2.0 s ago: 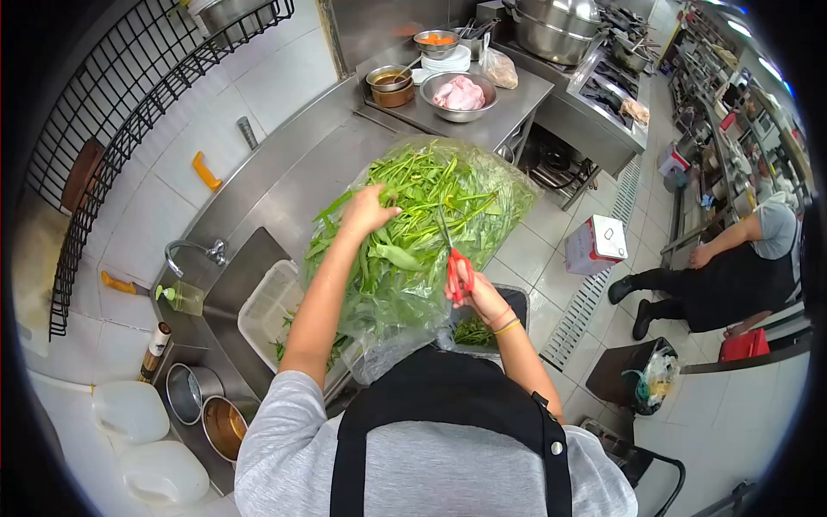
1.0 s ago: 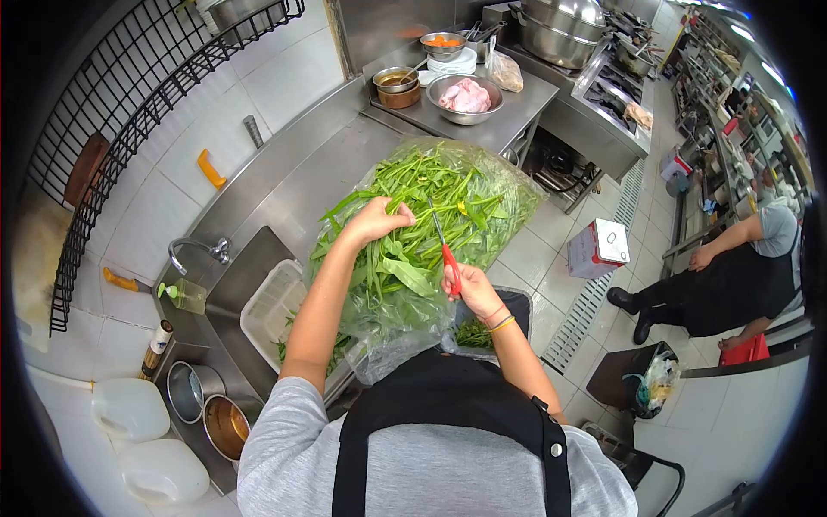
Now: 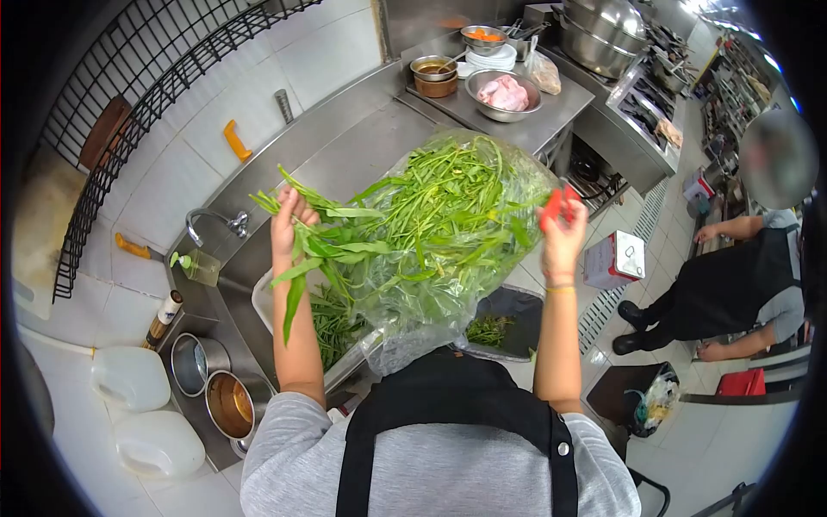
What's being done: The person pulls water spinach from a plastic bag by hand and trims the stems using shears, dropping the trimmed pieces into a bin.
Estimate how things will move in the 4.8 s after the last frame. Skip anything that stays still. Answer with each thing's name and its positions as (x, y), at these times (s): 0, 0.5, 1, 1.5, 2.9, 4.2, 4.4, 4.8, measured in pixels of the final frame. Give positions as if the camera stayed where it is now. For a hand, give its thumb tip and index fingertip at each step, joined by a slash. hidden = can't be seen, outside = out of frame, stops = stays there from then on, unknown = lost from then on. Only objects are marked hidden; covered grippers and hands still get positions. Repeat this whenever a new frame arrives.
red-handled shears: (560, 200) (575, 249) (581, 216) (657, 242) (563, 330) (532, 337) (542, 332) (524, 309)
leafy bunch of water spinach: (329, 239) (377, 234) (327, 279) hidden hidden hidden hidden hidden
long water spinach stems: hidden hidden (466, 263) (521, 260) (521, 277) (430, 307) hidden hidden
left hand: (291, 191)/(293, 190) (325, 193)/(338, 189) (264, 243)/(263, 245) (353, 251)/(349, 231) (510, 264)/(507, 259) (432, 314)/(429, 309) (350, 302)/(348, 289) (405, 203)/(401, 199)
right hand: (543, 212)/(566, 200) (556, 267)/(564, 257) (551, 211)/(564, 218) (632, 230)/(634, 234) (568, 342)/(546, 364) (534, 341)/(516, 365) (543, 333)/(523, 354) (524, 315)/(508, 340)

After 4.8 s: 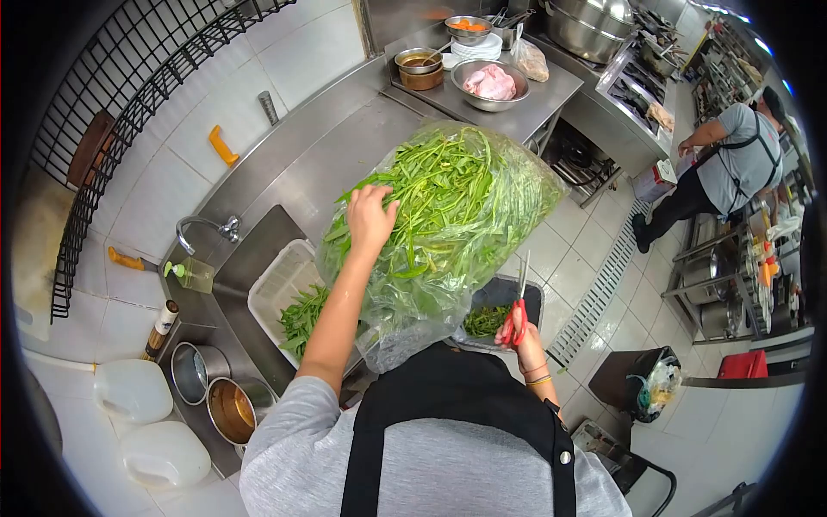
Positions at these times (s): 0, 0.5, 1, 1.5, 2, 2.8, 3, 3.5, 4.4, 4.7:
red-handled shears: (519, 301) (493, 290) (465, 292) (497, 292) (540, 343) (529, 327) (529, 324) (529, 314) (518, 319) (497, 308)
thin water spinach stalk: hidden hidden (400, 224) (471, 247) (530, 280) hidden hidden hidden hidden hidden
long water spinach stalk: hidden hidden hidden hidden hidden hidden hidden (463, 146) (479, 207) (484, 223)
left hand: (393, 199)/(389, 195) (415, 190)/(418, 180) (392, 225)/(386, 219) (461, 259)/(461, 248) (503, 274)/(504, 267) (460, 236)/(448, 229) (420, 217)/(403, 206) (442, 177)/(420, 167) (443, 188)/(444, 175) (444, 211)/(438, 195)
right hand: (519, 308)/(504, 333) (489, 307)/(482, 327) (460, 310)/(459, 328) (500, 310)/(486, 336) (555, 353)/(525, 377) (528, 336)/(514, 360) (535, 331)/(514, 354) (531, 323)/(512, 349) (517, 329)/(503, 353) (497, 320)/(486, 344)

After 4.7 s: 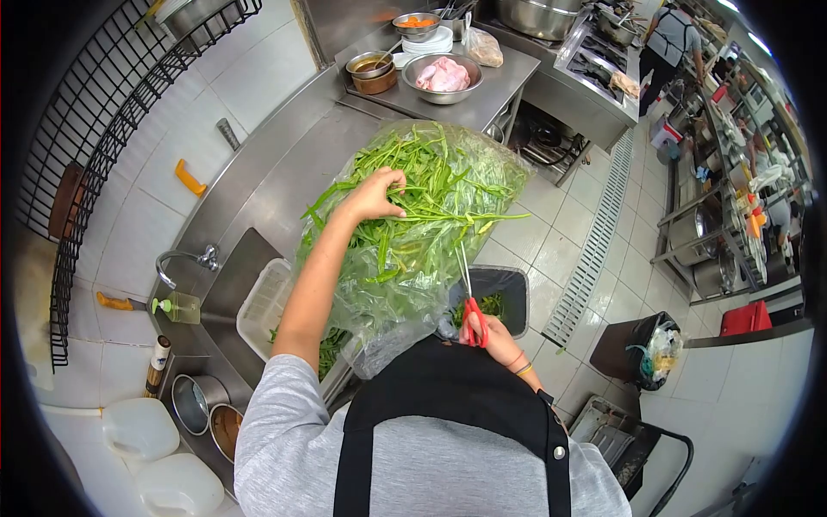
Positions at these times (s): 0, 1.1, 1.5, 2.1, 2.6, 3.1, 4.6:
red-handled shears: (470, 300) (502, 289) (513, 309) (507, 228) (495, 230) (528, 292) (540, 318)
long water spinach stalk: (446, 217) (499, 261) (375, 239) hidden hidden hidden hidden
leafy water spinach sprig: hidden hidden hidden (340, 255) (432, 242) (422, 268) hidden
left hand: (404, 211)/(396, 196) (473, 261)/(467, 250) (364, 202)/(359, 200) (367, 237)/(349, 230) (440, 244)/(430, 233) (431, 278)/(426, 264) (434, 207)/(422, 205)
right hand: (471, 312)/(465, 338) (506, 298)/(490, 328) (518, 314)/(499, 343) (485, 234)/(488, 225) (486, 245)/(492, 229) (514, 303)/(523, 299) (524, 328)/(532, 326)

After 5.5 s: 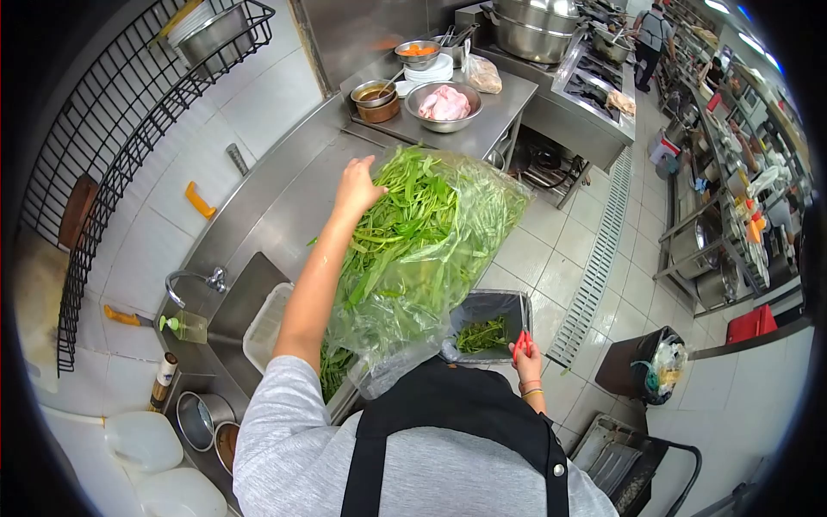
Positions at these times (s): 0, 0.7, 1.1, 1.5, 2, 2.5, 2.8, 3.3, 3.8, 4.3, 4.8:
red-handled shears: (523, 333) (471, 307) (473, 323) (480, 322) (473, 329) (465, 330) (450, 323) (501, 315) (558, 325) (533, 315) (538, 316)
thin water spinach stem: hidden hidden (370, 205) (337, 167) (411, 160) hidden hidden hidden hidden hidden hidden
left hand: (385, 188)/(375, 161) (371, 194)/(364, 195) (361, 204)/(356, 202) (309, 153)/(312, 148) (414, 164)/(410, 148) (388, 250)/(377, 242) (378, 241)/(377, 235) (422, 254)/(418, 248) (416, 237)/(412, 232) (458, 274)/(455, 257) (463, 278)/(456, 270)
right hand: (510, 343)/(518, 343) (466, 324)/(470, 327) (468, 338)/(474, 352) (476, 338)/(478, 349) (471, 347)/(475, 358) (462, 349)/(465, 358) (448, 341)/(451, 349) (490, 335)/(488, 342) (548, 332)/(538, 341) (521, 329)/(516, 336) (530, 330)/(520, 339)

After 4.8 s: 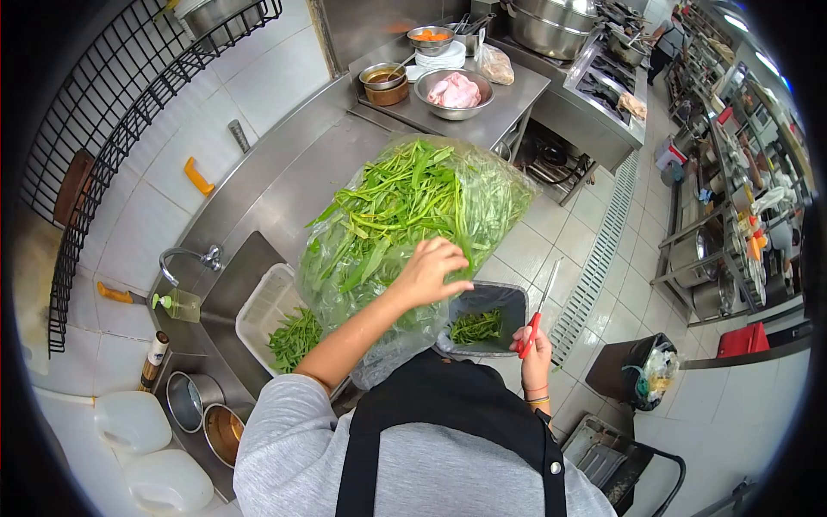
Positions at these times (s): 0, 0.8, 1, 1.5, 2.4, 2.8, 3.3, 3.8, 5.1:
red-handled shears: (538, 314) (504, 312) (486, 320) (503, 306) (502, 303) (476, 301) (492, 303) (563, 310) (578, 315)
thin water spinach stem: hidden (446, 216) (450, 233) (508, 276) hidden hidden hidden hidden hidden
large leafy water spinach stalk: hidden hidden hidden hidden (398, 244) (407, 187) (423, 94) (550, 148) hidden
left hand: (465, 270)/(458, 262) (446, 206)/(444, 206) (438, 222)/(438, 220) (483, 276)/(482, 275) (407, 243)/(402, 232) (362, 204)/(360, 194) (293, 138)/(297, 129) (409, 160)/(417, 154) (396, 164)/(393, 165)
right hand: (529, 328)/(518, 336) (494, 331)/(493, 338) (479, 341)/(481, 348) (500, 322)/(490, 337) (497, 318)/(490, 331) (471, 323)/(465, 333) (486, 321)/(479, 334) (561, 320)/(542, 337) (572, 320)/(559, 340)

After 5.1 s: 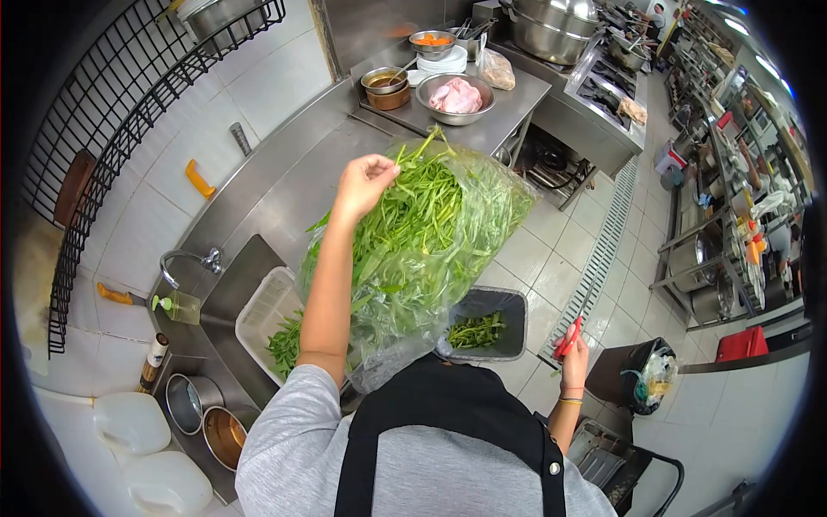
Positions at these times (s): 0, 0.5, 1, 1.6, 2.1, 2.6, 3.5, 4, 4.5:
red-handled shears: (578, 321) (567, 325) (539, 315) (516, 319) (513, 326) (525, 325) (514, 324) (488, 311) (523, 323)
thin water spinach stem: hidden hidden (414, 216) (463, 205) hidden hidden hidden hidden hidden
leafy water spinach stalk: hidden hidden hidden hidden hidden (412, 211) (426, 181) (476, 230) (521, 291)
left hand: (398, 170)/(395, 171) (408, 156)/(405, 146) (412, 225)/(409, 219) (424, 216)/(430, 213) (480, 274)/(481, 272) (404, 223)/(394, 221) (392, 206)/(386, 202) (440, 241)/(438, 232) (481, 294)/(484, 285)
right hand: (572, 326)/(559, 345) (560, 333)/(548, 348) (530, 328)/(523, 341) (508, 336)/(501, 350) (530, 352)/(496, 367) (533, 341)/(507, 358) (520, 337)/(498, 359) (487, 333)/(479, 349) (533, 334)/(504, 357)

